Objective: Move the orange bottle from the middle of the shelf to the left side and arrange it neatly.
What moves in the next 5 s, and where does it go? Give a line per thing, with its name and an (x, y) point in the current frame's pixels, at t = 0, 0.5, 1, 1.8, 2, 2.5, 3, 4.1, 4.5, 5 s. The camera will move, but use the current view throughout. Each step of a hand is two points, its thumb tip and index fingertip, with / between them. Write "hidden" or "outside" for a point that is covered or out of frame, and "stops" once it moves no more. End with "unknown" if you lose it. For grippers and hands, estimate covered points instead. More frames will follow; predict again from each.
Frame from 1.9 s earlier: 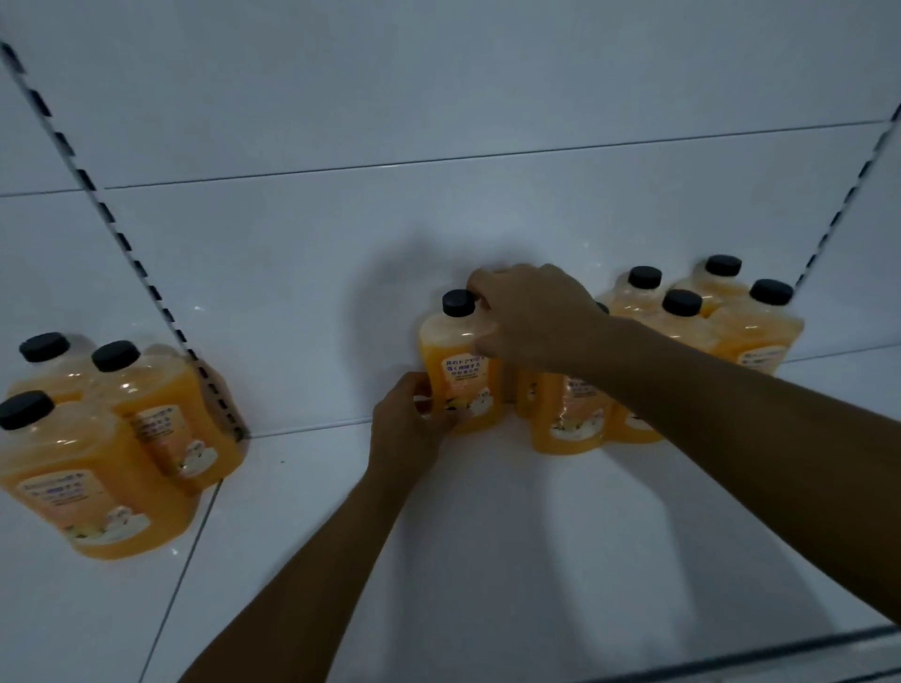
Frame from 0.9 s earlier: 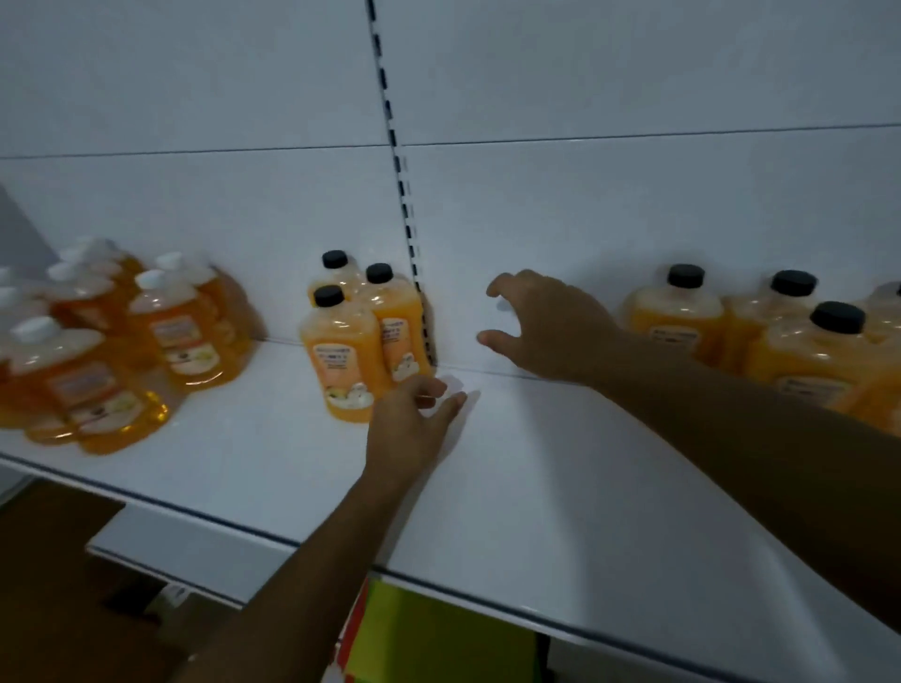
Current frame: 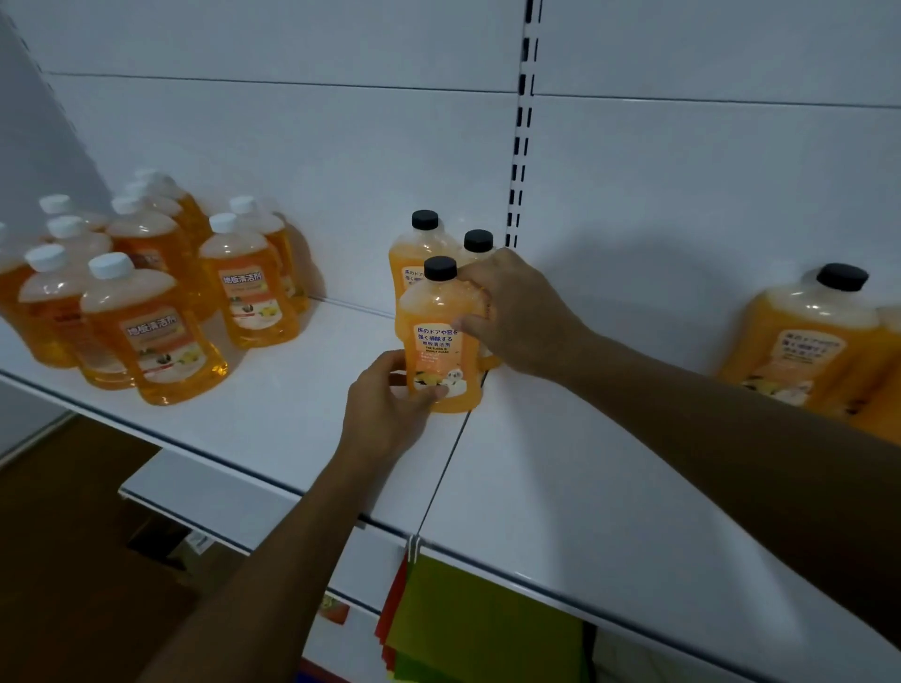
orange bottle with black cap: (441, 341) (635, 376) (835, 394) (872, 400) (845, 398) stops
orange bottle with black cap: (479, 253) (479, 253) (479, 253) (479, 253) (479, 253) (479, 253) (491, 317) (701, 338) (707, 339) (715, 292)
left hand: (445, 376)/(423, 353) (615, 420)/(587, 390) (774, 439)/(742, 397) (781, 439)/(747, 394) (726, 434)/(681, 380) (473, 333)/(434, 307) (484, 353)/(470, 328) (665, 367)/(651, 340) (656, 380)/(637, 341) (510, 378)/(482, 349)
right hand: (450, 317)/(454, 269) (643, 341)/(650, 290) (838, 362)/(850, 288) (864, 369)/(885, 280) (802, 352)/(848, 263) (520, 290)/(534, 228) (502, 289)/(494, 230) (741, 290)/(732, 249) (746, 293)/(735, 258) (585, 305)/(596, 265)

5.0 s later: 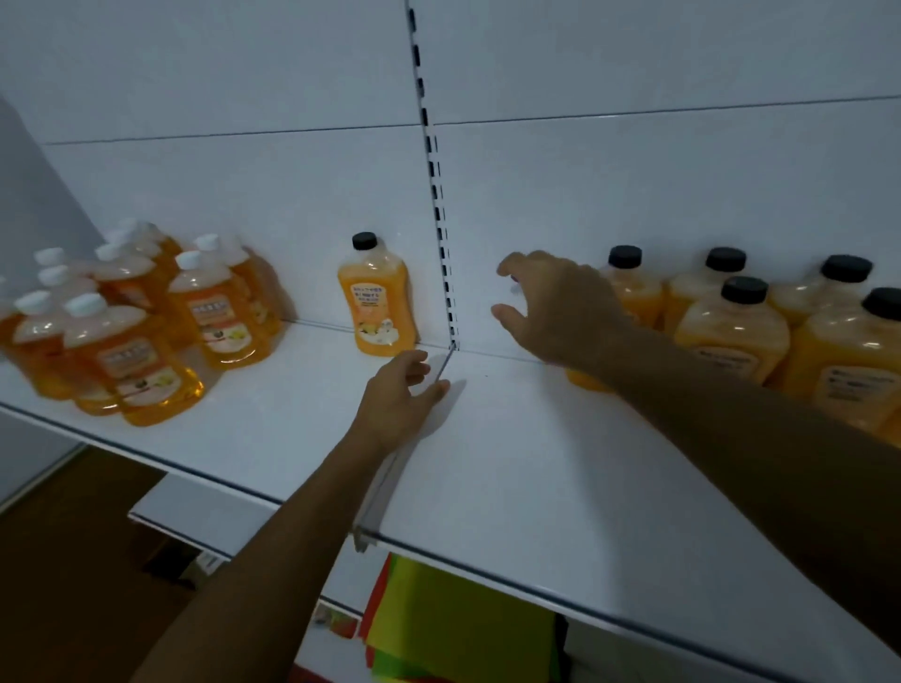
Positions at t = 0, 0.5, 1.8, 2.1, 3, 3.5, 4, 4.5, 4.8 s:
orange bottle with black cap: (376, 297) (367, 294) (596, 351) (607, 349) (615, 352) (600, 352) stops
orange bottle with white cap: (129, 362) (129, 362) (129, 362) (129, 362) (129, 362) (129, 362) (129, 362) (111, 359) (139, 356)
left hand: (447, 377)/(425, 353) (382, 342)/(371, 318) (586, 396)/(584, 362) (595, 393)/(592, 358) (597, 392)/(592, 357) (555, 414)/(520, 370) (296, 397)/(286, 373) (132, 391)/(114, 389) (165, 393)/(146, 372)
right hand: (490, 304)/(502, 267) (375, 283)/(392, 240) (602, 322)/(633, 290) (615, 321)/(650, 293) (627, 328)/(655, 283) (560, 354)/(583, 284) (313, 344)/(347, 303) (115, 353)/(121, 300) (148, 345)/(151, 306)

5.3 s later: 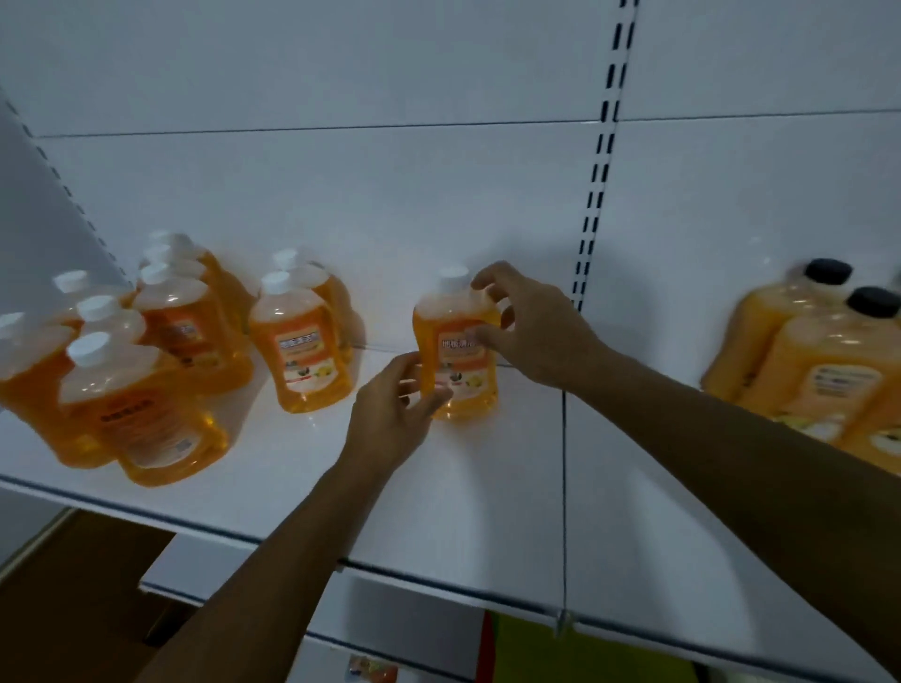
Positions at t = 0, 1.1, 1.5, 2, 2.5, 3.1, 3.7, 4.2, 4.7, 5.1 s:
orange bottle with white cap: (458, 346) (510, 293) stops
orange bottle with white cap: (300, 345) (300, 345) (295, 343) (307, 347) (471, 344) (526, 353) (493, 354) stops
orange bottle with white cap: (310, 284) (310, 284) (310, 284) (310, 284) (310, 284) (310, 284) (310, 284) (299, 313) (323, 315) (423, 314)
left hand: (450, 384)/(431, 355) (456, 373)/(443, 359) (311, 392)/(283, 381) (322, 386)/(308, 363) (470, 384)/(464, 354) (512, 388)/(508, 360) (436, 388)/(402, 355) (327, 348)/(294, 327) (338, 339)/(336, 320) (429, 342)/(428, 320)
right hand: (467, 327)/(474, 284) (455, 309)/(473, 256) (300, 334)/(307, 274) (320, 334)/(322, 286) (485, 339)/(495, 287) (533, 352)/(553, 304) (458, 298)/(481, 225) (317, 301)/(327, 237) (328, 295)/(327, 234) (431, 291)/(432, 234)

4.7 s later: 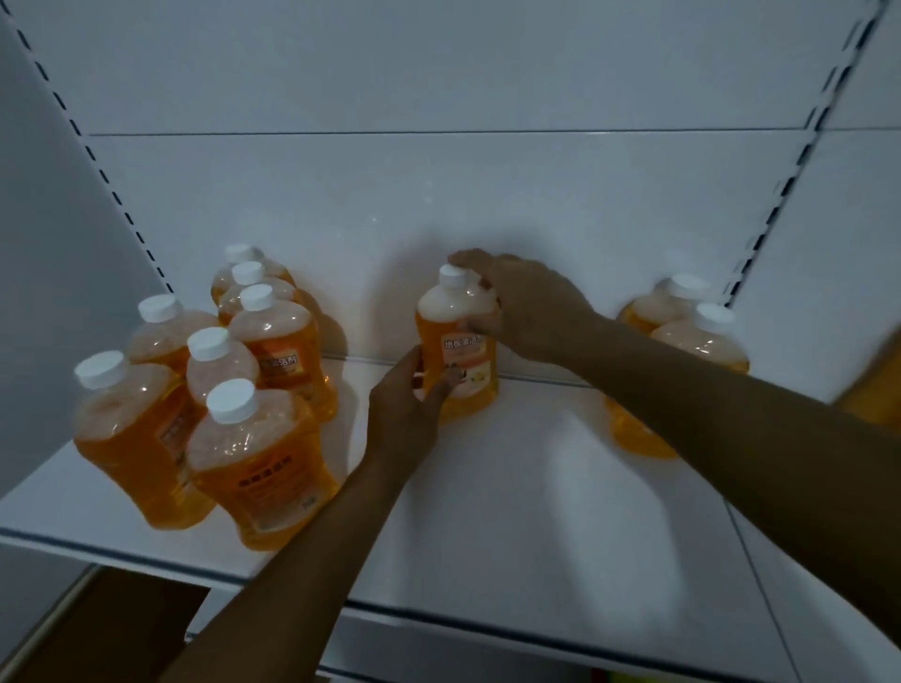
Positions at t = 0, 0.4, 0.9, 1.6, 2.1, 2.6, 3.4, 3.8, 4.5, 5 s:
orange bottle with white cap: (458, 345) (579, 343) (592, 343) (579, 292) stops
orange bottle with white cap: (260, 468) (260, 468) (260, 468) (274, 467) (301, 455) (416, 403) (568, 390) (605, 383) (573, 382) (573, 382)
orange bottle with white cap: (218, 366) (218, 366) (218, 366) (218, 366) (218, 366) (218, 366) (218, 366) (218, 366) (218, 366) (231, 417)
left hand: (454, 368)/(444, 345) (552, 370)/(541, 344) (559, 372)/(532, 335) (282, 528)/(281, 555) (303, 495)/(279, 461) (456, 448)/(389, 430) (544, 424)/(533, 385) (569, 408)/(548, 370) (488, 414)/(462, 383) (255, 459)/(213, 447)
right hand: (458, 321)/(453, 251) (582, 316)/(582, 253) (584, 314)/(592, 251) (266, 477)/(240, 391) (294, 442)/(270, 362) (387, 403)/(416, 326) (565, 357)/(555, 309) (601, 344)/(604, 290) (534, 336)/(550, 248) (202, 384)/(214, 304)

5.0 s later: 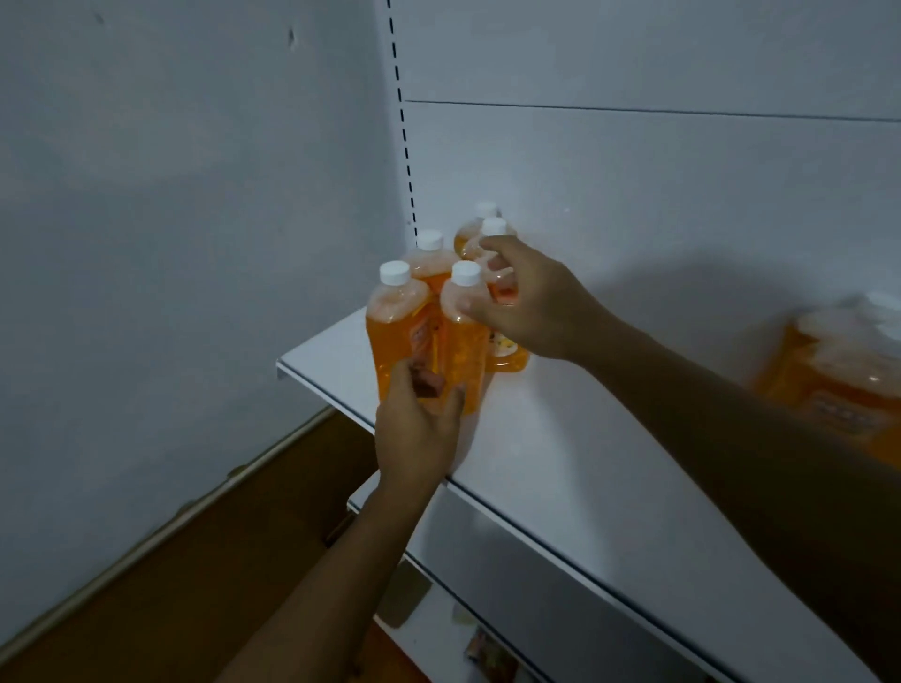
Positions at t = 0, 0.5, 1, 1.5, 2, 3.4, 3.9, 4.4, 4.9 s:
orange bottle with white cap: (463, 335) (494, 347) (606, 344) (720, 312) (717, 332) (731, 284) stops
orange bottle with white cap: (504, 303) (504, 303) (504, 303) (504, 303) (504, 303) (498, 305) (621, 321) (702, 361) (703, 362)
left hand: (463, 377)/(434, 357) (487, 383)/(463, 351) (603, 385)/(594, 347) (687, 350)/(687, 311) (685, 366)/(680, 325) (512, 342)/(493, 306) (610, 376)/(594, 338) (670, 402)/(663, 363) (668, 402)/(663, 370)
right hand: (455, 301)/(474, 243) (499, 320)/(494, 268) (605, 336)/(602, 263) (719, 284)/(731, 231) (716, 301)/(741, 255) (495, 301)/(510, 252) (622, 306)/(638, 229) (714, 336)/(730, 279) (717, 341)/(736, 273)

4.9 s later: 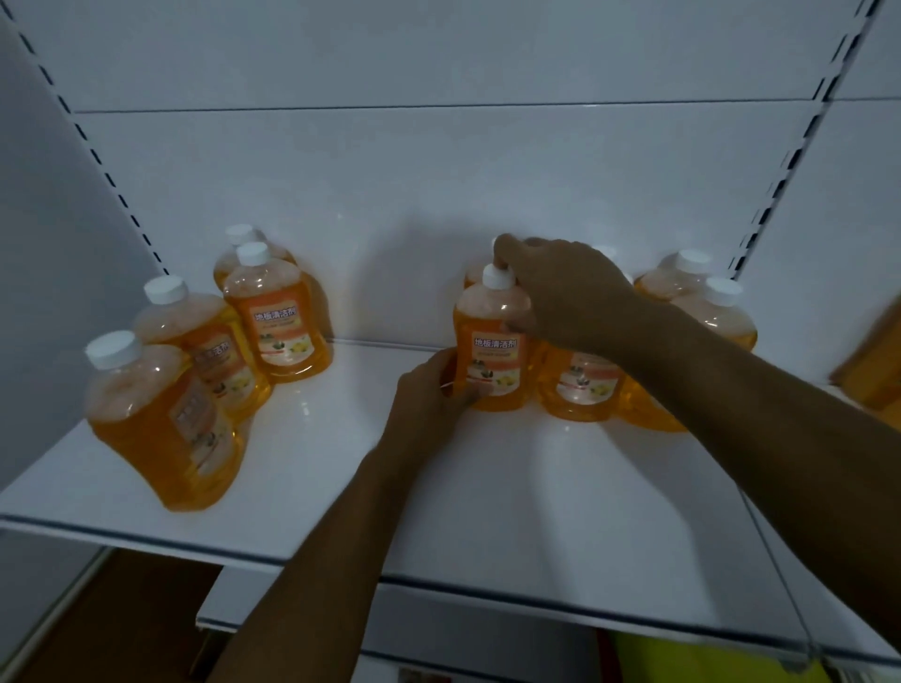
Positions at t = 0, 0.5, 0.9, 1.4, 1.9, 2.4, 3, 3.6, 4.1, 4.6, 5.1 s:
orange bottle with white cap: (163, 423) (163, 423) (160, 423) (237, 421) (382, 326) (407, 300) (408, 303) (393, 283) (393, 283) (393, 283) hidden
orange bottle with white cap: (206, 346) (206, 346) (206, 346) (206, 346) (206, 346) (206, 346) (206, 346) (182, 354) (191, 363) (314, 344) (403, 333)
left hand: (484, 381)/(472, 352) (400, 407)/(385, 387) (196, 461)/(141, 470) (257, 453)/(217, 435) (386, 362)/(377, 338) (418, 335)/(420, 312) (416, 337)/(408, 327) (219, 400)/(198, 430) (225, 393)/(200, 377) (333, 384)/(324, 353) (405, 372)/(408, 339)
right hand: (500, 318)/(496, 253) (360, 324)/(371, 256) (167, 399)/(135, 324) (211, 417)/(180, 323) (366, 312)/(375, 244) (402, 279)/(417, 226) (420, 276)/(431, 224) (189, 341)/(143, 257) (184, 350)/(146, 265) (297, 328)/(292, 254) (396, 306)/(399, 246)

